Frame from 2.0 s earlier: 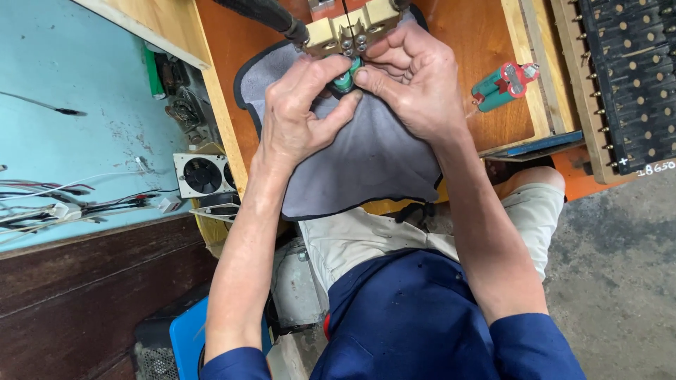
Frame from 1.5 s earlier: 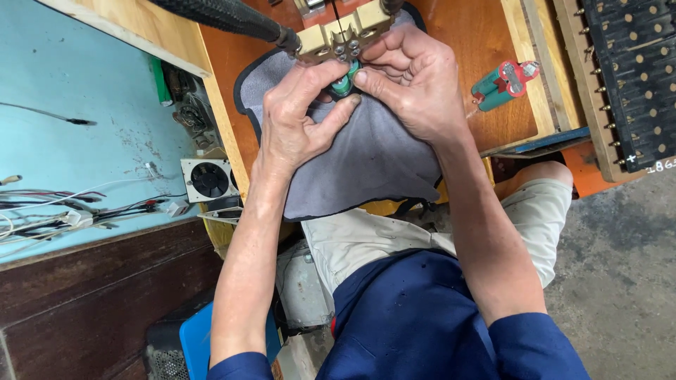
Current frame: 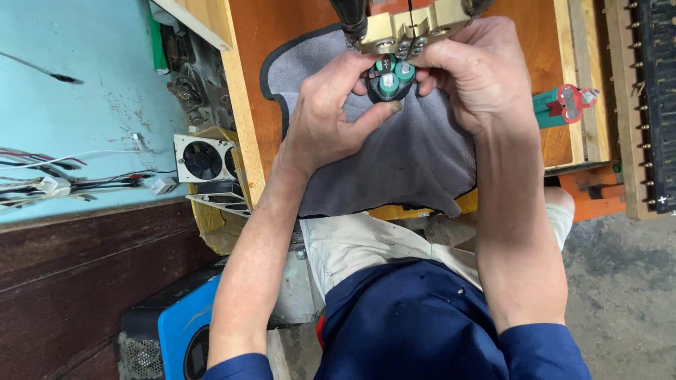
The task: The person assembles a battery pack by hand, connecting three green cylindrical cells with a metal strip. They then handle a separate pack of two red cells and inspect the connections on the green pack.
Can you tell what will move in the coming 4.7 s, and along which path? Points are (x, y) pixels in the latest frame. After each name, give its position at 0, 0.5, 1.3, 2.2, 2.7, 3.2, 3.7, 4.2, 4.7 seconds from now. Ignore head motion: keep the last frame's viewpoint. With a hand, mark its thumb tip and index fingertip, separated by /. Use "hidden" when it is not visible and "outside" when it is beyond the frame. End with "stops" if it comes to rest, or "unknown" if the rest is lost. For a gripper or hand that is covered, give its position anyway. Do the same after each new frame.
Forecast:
green three-cell pack with black wrap: (390, 78) (389, 81) (386, 84) (412, 92) (438, 78) (443, 76) (432, 72) (452, 76) (467, 76)
small metal strip: hidden hidden (417, 66) (404, 72) (406, 88) (425, 74) (437, 71) (458, 76) (451, 98)
left hand: (397, 103)/(383, 57) (394, 100)/(389, 69) (390, 104)/(383, 56) (421, 102)/(391, 76) (403, 89)/(406, 82) (418, 88)/(407, 62) (425, 88)/(389, 59) (415, 93)/(411, 35) (403, 111)/(391, 65)
right hand: (412, 59)/(418, 66) (409, 58)/(414, 62) (426, 54)/(427, 63) (418, 63)/(413, 70) (423, 90)/(416, 99) (436, 85)/(427, 97) (448, 79)/(439, 95) (477, 79)/(465, 87) (470, 95)/(458, 108)

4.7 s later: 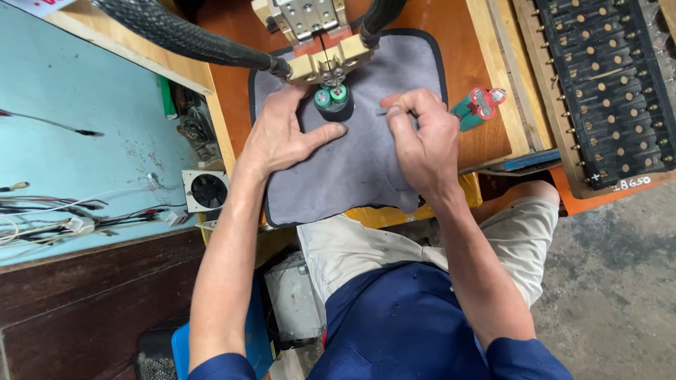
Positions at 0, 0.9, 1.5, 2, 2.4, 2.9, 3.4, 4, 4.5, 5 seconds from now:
green three-cell pack with black wrap: (334, 101) (334, 101) (334, 101) (334, 101) (334, 101) (344, 92) stops
small metal strip: (382, 111) (354, 119) (352, 126) (344, 125) (346, 108) (341, 96) stops
left hand: (344, 126)/(330, 90) (340, 137)/(343, 127) (345, 123)/(348, 120) (340, 114)/(341, 123) (312, 102)/(317, 97) (328, 90)/(328, 87) (336, 90)/(332, 85) (336, 91)/(337, 87) (352, 120)/(336, 92) (349, 118)/(338, 96)
right hand: (397, 107)/(390, 118) (368, 120)/(359, 132) (358, 126)/(354, 141) (347, 127)/(347, 124) (352, 115)/(352, 111) (350, 102)/(345, 100) (352, 102)/(346, 97) (353, 101)/(348, 96) stops

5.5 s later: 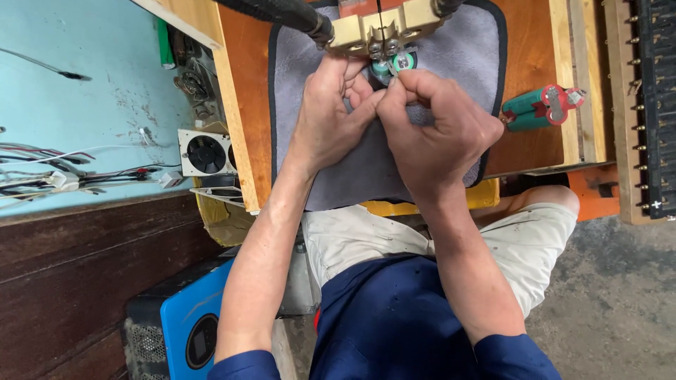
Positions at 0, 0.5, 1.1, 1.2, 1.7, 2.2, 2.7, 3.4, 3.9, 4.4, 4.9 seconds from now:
left hand: (389, 89)/(377, 63) (383, 92)/(377, 69) (375, 93)/(377, 56) (373, 93)/(376, 59) (375, 89)/(372, 72) (375, 90)/(373, 69) (376, 90)/(374, 63) (375, 90)/(372, 68) (377, 89)/(376, 65) (396, 94)/(375, 59) (401, 90)/(376, 81)
right hand: (408, 80)/(403, 82) (405, 78)/(395, 80) (401, 77)/(390, 81) (403, 77)/(391, 80) (403, 78)/(391, 86) (402, 81)/(391, 84) (399, 83)/(389, 84) (400, 83)/(388, 83) (399, 82)/(389, 83) (402, 89)/(431, 49) (402, 86)/(414, 57)

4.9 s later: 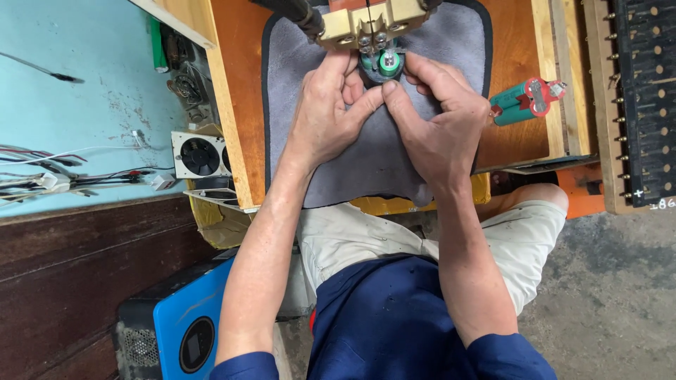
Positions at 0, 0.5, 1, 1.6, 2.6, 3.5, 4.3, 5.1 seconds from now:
green three-cell pack with black wrap: (381, 64) (380, 64) (380, 64) (381, 64) (381, 63) (380, 67) (376, 87) (385, 90)
left hand: (392, 85)/(368, 77) (389, 85)/(378, 71) (390, 85)/(369, 84) (389, 84)/(372, 80) (389, 84)/(373, 78) (389, 90)/(384, 55) (374, 122)/(373, 65) (369, 113)/(376, 72)
right hand: (393, 82)/(404, 53) (391, 83)/(404, 53) (389, 83)/(401, 59) (390, 82)/(400, 59) (390, 81)/(402, 58) (390, 87)/(406, 62) (383, 111)/(396, 68) (376, 114)/(394, 67)

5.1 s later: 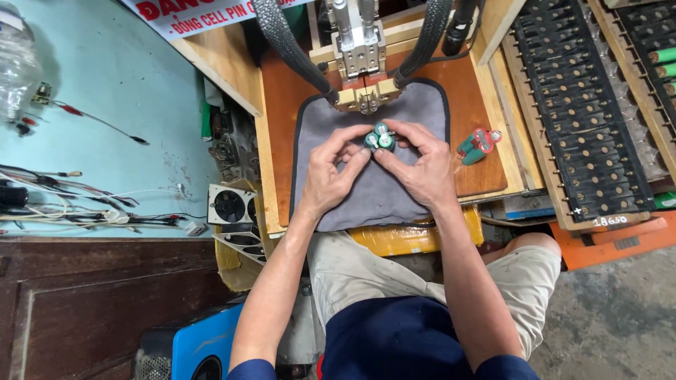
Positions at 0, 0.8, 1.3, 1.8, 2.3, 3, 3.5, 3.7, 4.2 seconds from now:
teal cell pack with red end caps: (476, 146) (476, 146) (477, 146) (473, 158) (471, 159) (470, 154) (473, 160) stops
left hand: (367, 150)/(371, 123) (370, 151)/(368, 125) (428, 181)/(433, 168) (469, 174)/(471, 148) (471, 185)/(473, 145) (470, 176)/(469, 142) (472, 177)/(471, 149) (475, 177)/(474, 150) (470, 176)/(469, 150)
right hand: (373, 153)/(384, 122) (388, 155)/(403, 128) (465, 151)/(497, 119) (464, 168)/(500, 133) (475, 162)/(494, 145) (474, 162)/(498, 140) (470, 169)/(498, 151) (470, 172)/(502, 158) (471, 166)/(492, 157)

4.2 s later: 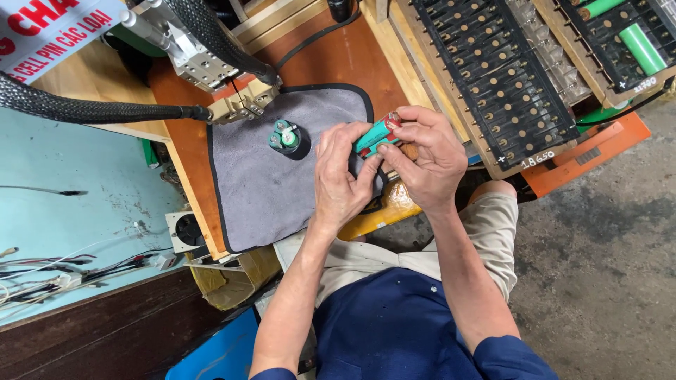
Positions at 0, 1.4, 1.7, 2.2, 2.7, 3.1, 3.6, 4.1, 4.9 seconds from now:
green three-cell pack with black wrap: (289, 139) (289, 139) (289, 139) (289, 139) (294, 151) (290, 153) (275, 162) (283, 178) (319, 197)
teal cell pack with red end caps: (378, 136) (378, 127) stops
small red insulating tape piece: hidden hidden (408, 121) (402, 131) (378, 144) (358, 154) (334, 166) (316, 159) (321, 174)
left hand: (382, 153)/(371, 127) (385, 146)/(368, 122) (387, 148)/(373, 121) (289, 167)/(250, 149) (305, 168)/(274, 137) (290, 165)/(283, 135) (243, 160)/(266, 151) (248, 179)/(266, 158) (306, 230)/(278, 204)
right hand: (380, 142)/(396, 129) (398, 132)/(400, 127) (412, 123)/(414, 120) (401, 131)/(410, 128) (339, 159)/(340, 158) (307, 194)/(306, 191) (336, 168)/(337, 159) (322, 159)/(309, 143) (322, 222)/(317, 161)

